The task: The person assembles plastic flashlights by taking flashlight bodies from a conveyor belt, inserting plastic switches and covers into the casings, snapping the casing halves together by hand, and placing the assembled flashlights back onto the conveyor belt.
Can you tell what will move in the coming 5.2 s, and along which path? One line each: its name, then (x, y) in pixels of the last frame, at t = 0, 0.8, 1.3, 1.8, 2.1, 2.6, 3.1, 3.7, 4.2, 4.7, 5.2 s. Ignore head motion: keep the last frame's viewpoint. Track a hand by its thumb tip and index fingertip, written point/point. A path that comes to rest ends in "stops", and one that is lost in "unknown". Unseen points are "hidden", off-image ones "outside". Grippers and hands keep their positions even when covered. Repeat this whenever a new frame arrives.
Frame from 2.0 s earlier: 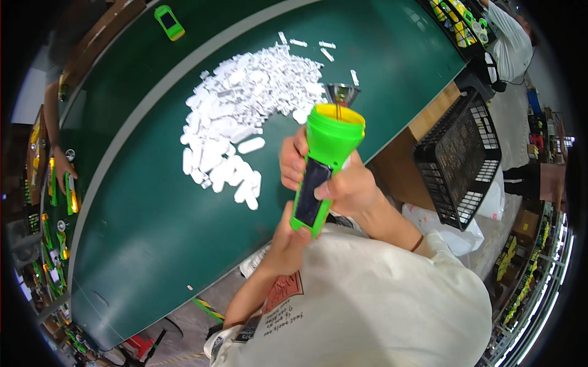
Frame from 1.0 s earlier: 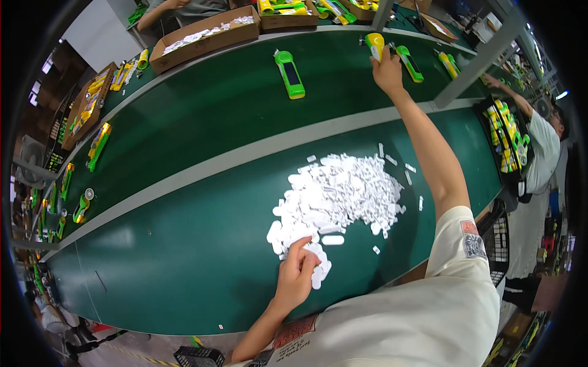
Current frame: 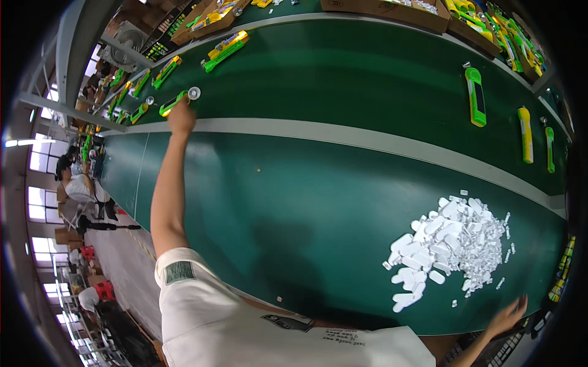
green and yellow flashlight: (174, 104) (186, 93) (318, 178) (438, 306) (448, 314) (441, 310) (438, 309) (447, 332) (446, 349) (446, 350) (433, 353)
left hand: (185, 108)/(185, 101) (186, 102)/(188, 83) (322, 193)/(316, 164) (428, 307)/(429, 279) (446, 313)/(447, 287) (432, 315)/(441, 284) (435, 315)/(437, 290) (440, 318)/(449, 305) (437, 342)/(442, 341) (432, 279)/(438, 272) (431, 279)/(437, 270)
right hand: (517, 300)/(524, 297) (457, 343)/(459, 346) (447, 301)/(452, 293) (465, 299)/(451, 280) (478, 302)/(461, 284) (467, 298)/(451, 281) (460, 287)/(446, 278) (451, 323)/(453, 299) (435, 346)/(452, 312) (443, 350)/(451, 315) (428, 353)/(436, 328)

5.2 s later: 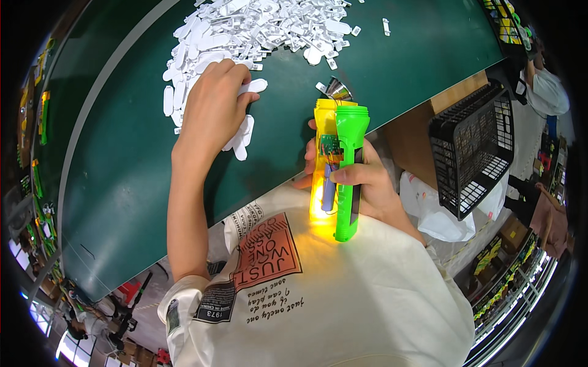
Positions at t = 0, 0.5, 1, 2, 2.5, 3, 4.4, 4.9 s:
green and yellow flashlight: (338, 169) (334, 162) (331, 168) (328, 167) (332, 170) (321, 143) (291, 123) (287, 127)
white oval plastic cover: hidden (303, 127) (304, 145) (303, 147) (307, 147) (305, 126) hidden hidden
left hand: (251, 94)/(243, 80) (299, 141)/(303, 127) (300, 150)/(304, 144) (298, 149)/(300, 146) (305, 152)/(311, 142) (301, 161)/(287, 134) (278, 160)/(266, 111) (278, 157)/(270, 111)
right hand: (335, 174)/(317, 134) (327, 167)/(313, 126) (323, 171)/(310, 131) (319, 171)/(309, 132) (323, 176)/(307, 135) (304, 143)/(306, 117) (328, 96)/(289, 87) (314, 101)/(281, 83)

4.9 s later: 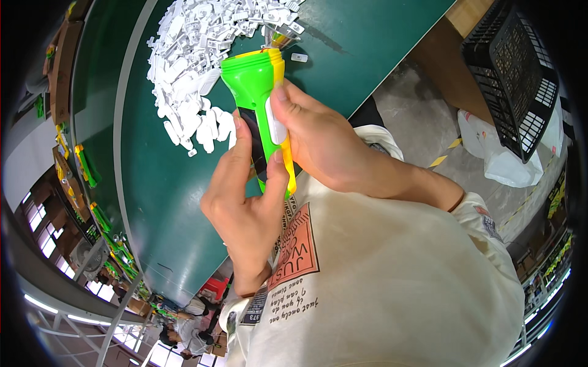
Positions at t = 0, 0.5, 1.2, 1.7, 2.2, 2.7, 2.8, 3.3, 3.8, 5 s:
green and yellow flashlight: (265, 124) (264, 113) (311, 82) (322, 92) (304, 95) (268, 106) (256, 96) (207, 76) (181, 87) (232, 171)
white oval plastic cover: hidden hidden (277, 39) (307, 54) (297, 74) hidden hidden hidden hidden hidden
left hand: (271, 156)/(238, 117) (269, 155)/(237, 106) (281, 182)/(276, 159) (353, 180)/(319, 180) (351, 180)/(309, 191) (264, 182)/(283, 165) (248, 167)/(274, 145) (155, 143)/(212, 150) (164, 165)/(231, 168) (176, 221)/(231, 132)
right hand: (276, 86)/(244, 80) (269, 75)/(240, 77) (309, 29)/(253, 29) (329, 18)/(253, 40) (300, 43)/(258, 61) (253, 70)/(241, 83) (241, 62)/(234, 77) outside/(185, 18) (164, 65)/(176, 66) (253, 200)/(249, 162)

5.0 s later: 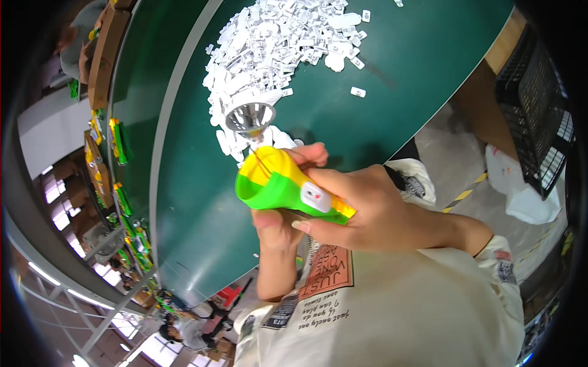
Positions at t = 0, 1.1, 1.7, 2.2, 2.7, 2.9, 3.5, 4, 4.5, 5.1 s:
green and yellow flashlight: (292, 190) (343, 176) (428, 139) (413, 148) (404, 153) (404, 155) (397, 162) (395, 164) (388, 168) (386, 173)
white oval plastic cover: hidden (356, 167) (447, 126) (430, 134) (420, 138) (418, 142) (409, 148) (409, 154) (402, 161) (404, 165)
small white plastic switch: (358, 92) hidden hidden (407, 125) (400, 137) (396, 142) (388, 153) (381, 158) (377, 168) (375, 172)
left hand: (236, 229)/(293, 153) (305, 153)/(339, 132) (354, 98)/(356, 87) (385, 135)/(402, 122) (370, 141)/(398, 135) (365, 143)/(391, 138) (369, 148)/(386, 140) (370, 150)/(362, 149) (367, 159)/(353, 166) (373, 160)/(370, 138)
right hand: (307, 219)/(307, 183) (357, 213)/(329, 187) (433, 162)/(412, 132) (422, 176)/(396, 151) (414, 182)/(385, 157) (413, 188)/(383, 162) (405, 195)/(373, 171) (403, 200)/(375, 179) (394, 205)/(369, 187) (395, 218)/(369, 199)

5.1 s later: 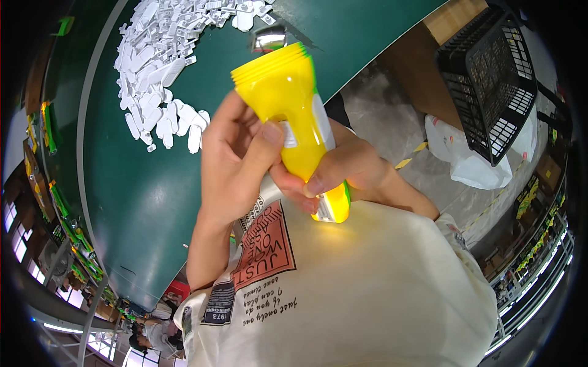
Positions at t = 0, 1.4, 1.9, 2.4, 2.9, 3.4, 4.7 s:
green and yellow flashlight: (300, 133) (275, 146) (274, 145) (274, 145) (222, 130) (148, 165) hidden
white oval plastic cover: (322, 122) (298, 130) (301, 138) (300, 136) hidden hidden hidden
small white plastic switch: (288, 134) (265, 139) (263, 145) (266, 143) hidden hidden hidden
left hand: (279, 118)/(280, 95) (246, 124)/(293, 110) (265, 146)/(291, 114) (245, 136)/(285, 114) (220, 92)/(249, 95) (154, 121)/(188, 89) (130, 162)/(129, 150)
right hand: (315, 187)/(282, 167) (293, 193)/(267, 174) (288, 197)/(271, 183) (296, 200)/(265, 186) (257, 147)/(243, 142) (217, 151)/(211, 136) unknown

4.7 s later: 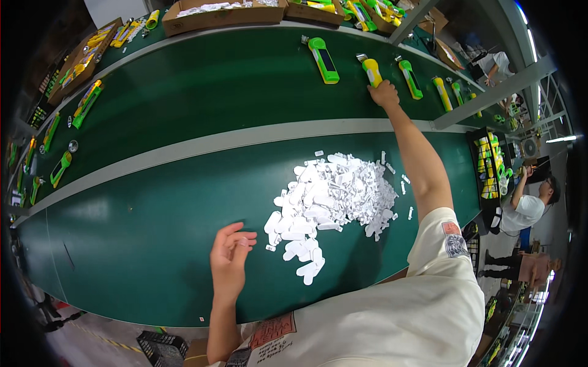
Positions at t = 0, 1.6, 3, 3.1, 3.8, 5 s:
green and yellow flashlight: (372, 73) (387, 82) hidden hidden hidden hidden
green and yellow flashlight: (61, 169) (69, 146) (357, 303) (358, 303) (375, 302) (388, 292)
left hand: (245, 237)/(242, 224) (70, 158)/(66, 147) (321, 290)/(316, 262) (322, 289)/(315, 260) (330, 291)/(325, 252) (349, 287)/(336, 256)
right hand: (367, 85)/(384, 83) (443, 241)/(447, 236) (344, 260)/(314, 257) (344, 260)/(313, 257) (356, 260)/(333, 255) (363, 265)/(344, 260)

